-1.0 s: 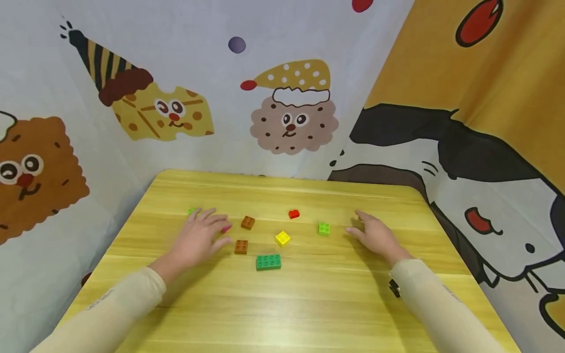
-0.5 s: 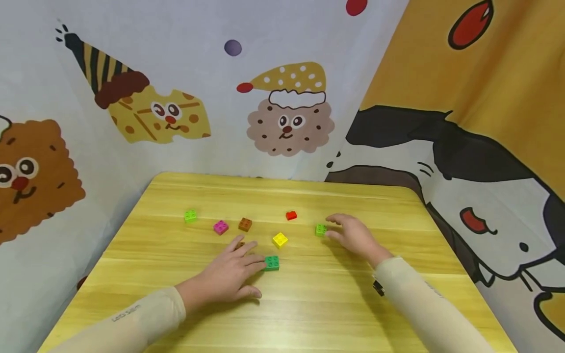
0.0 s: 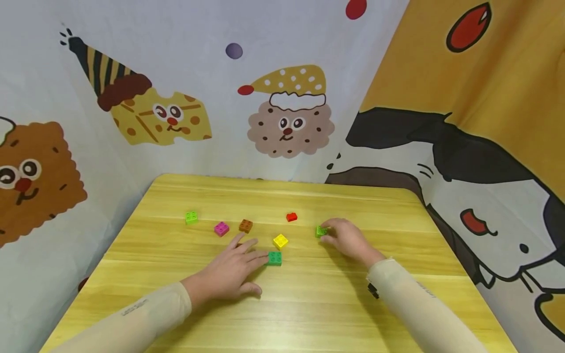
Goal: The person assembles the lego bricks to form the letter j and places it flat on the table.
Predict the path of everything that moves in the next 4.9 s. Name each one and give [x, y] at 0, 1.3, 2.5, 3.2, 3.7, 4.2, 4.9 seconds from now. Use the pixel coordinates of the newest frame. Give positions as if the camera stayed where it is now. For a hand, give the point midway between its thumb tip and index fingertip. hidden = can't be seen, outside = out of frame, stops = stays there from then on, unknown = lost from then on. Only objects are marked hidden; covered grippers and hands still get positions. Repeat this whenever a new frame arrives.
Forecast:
lime green square lego brick: [321, 232] [318, 230] [287, 253] stops
right hand: [322, 234] [319, 229] [287, 257] [283, 257] [281, 256] stops

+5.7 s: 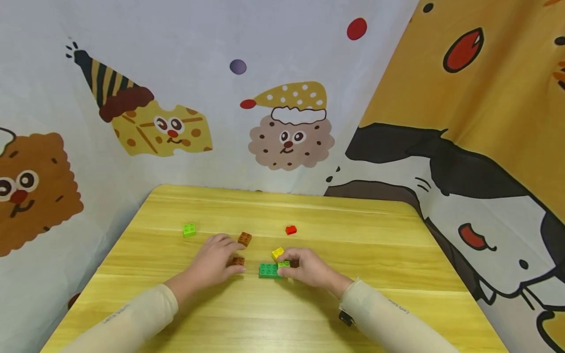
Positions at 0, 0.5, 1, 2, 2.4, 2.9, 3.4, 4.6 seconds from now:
brown square lego brick: [238, 261] [238, 263] [259, 266] stops
yellow square lego brick: [277, 253] [277, 253] [277, 253] [277, 253] [277, 253] [282, 254] [295, 255] [284, 264]
left hand: [245, 260] [244, 266] [265, 269] [265, 272] [267, 271] stops
right hand: [279, 270] [279, 270] [279, 269] [278, 269] [286, 250] [289, 260] [296, 259] [283, 263]

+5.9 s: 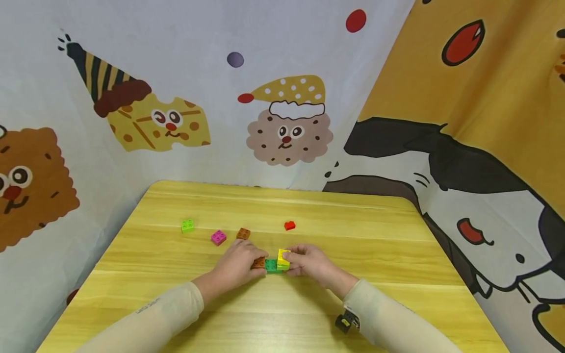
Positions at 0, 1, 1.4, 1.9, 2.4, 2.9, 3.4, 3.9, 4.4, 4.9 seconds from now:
brown square lego brick: [244, 234] [244, 234] [244, 234] [244, 234] [244, 234] [244, 234] [244, 234] [244, 234] [274, 236] [291, 243]
right hand: [284, 255] [282, 257] [282, 257] [283, 258] [282, 258] [283, 256] [285, 243] [255, 232] [276, 242] [294, 245]

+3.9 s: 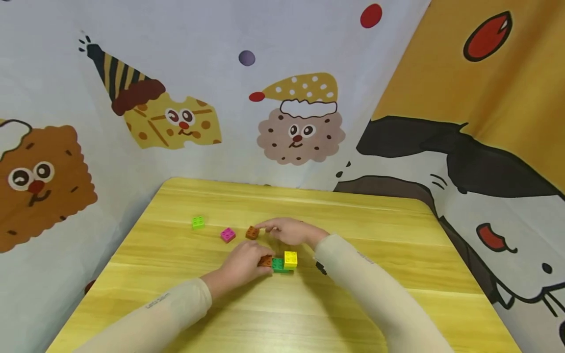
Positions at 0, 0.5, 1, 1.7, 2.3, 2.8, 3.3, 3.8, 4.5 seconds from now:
brown square lego brick: [252, 232] [283, 236] [300, 243] [291, 254] stops
left hand: [275, 268] [275, 266] [275, 265] [275, 265] [275, 266] [275, 265] [275, 266] [276, 263] [227, 234]
right hand: [264, 231] [285, 241] [302, 245] [292, 247] [289, 253] [288, 254] [288, 254] [289, 254] [294, 251]

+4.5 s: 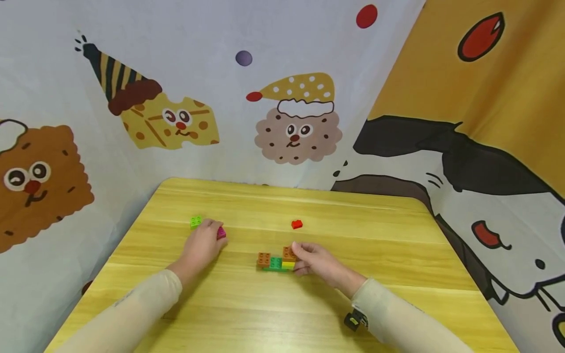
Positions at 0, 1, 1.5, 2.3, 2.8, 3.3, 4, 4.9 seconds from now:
magenta square lego brick: [221, 232] [278, 246] [284, 248] stops
lime green square lego brick: [196, 222] [196, 222] [196, 222] [196, 222] [196, 222] [196, 222] [197, 223] [276, 237]
left hand: [225, 233] [283, 250] [291, 252] [289, 256] [289, 256] [289, 256] [206, 224] [262, 261]
right hand: [293, 249] [290, 253] [289, 252] [286, 252] [286, 251] [286, 251] [290, 248] [292, 237]

